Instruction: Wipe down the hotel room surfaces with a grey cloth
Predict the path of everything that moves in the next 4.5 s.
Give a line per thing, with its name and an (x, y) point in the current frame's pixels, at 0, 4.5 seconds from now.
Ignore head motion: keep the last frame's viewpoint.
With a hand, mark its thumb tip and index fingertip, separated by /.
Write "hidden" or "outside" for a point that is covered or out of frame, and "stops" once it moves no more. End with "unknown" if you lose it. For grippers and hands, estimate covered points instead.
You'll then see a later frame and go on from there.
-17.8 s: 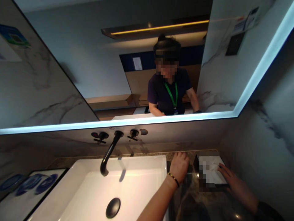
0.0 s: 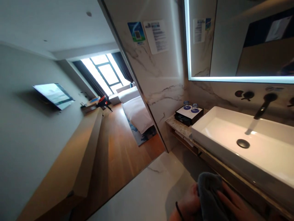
grey cloth: (211, 196) (153, 104)
right hand: (219, 192)/(212, 180) (149, 102)/(147, 102)

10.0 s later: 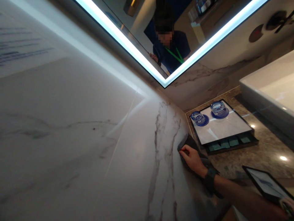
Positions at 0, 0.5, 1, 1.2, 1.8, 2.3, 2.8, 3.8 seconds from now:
grey cloth: (195, 153) (187, 163) (168, 146) (172, 147) (173, 153) (174, 171) (166, 167) (174, 169)
right hand: (180, 147)/(180, 149) (170, 166)/(171, 171) (144, 174)/(145, 182) (139, 162)/(140, 166) (144, 176)/(146, 181) (138, 159)/(141, 162) (128, 141)/(132, 144) (138, 160)/(145, 165)

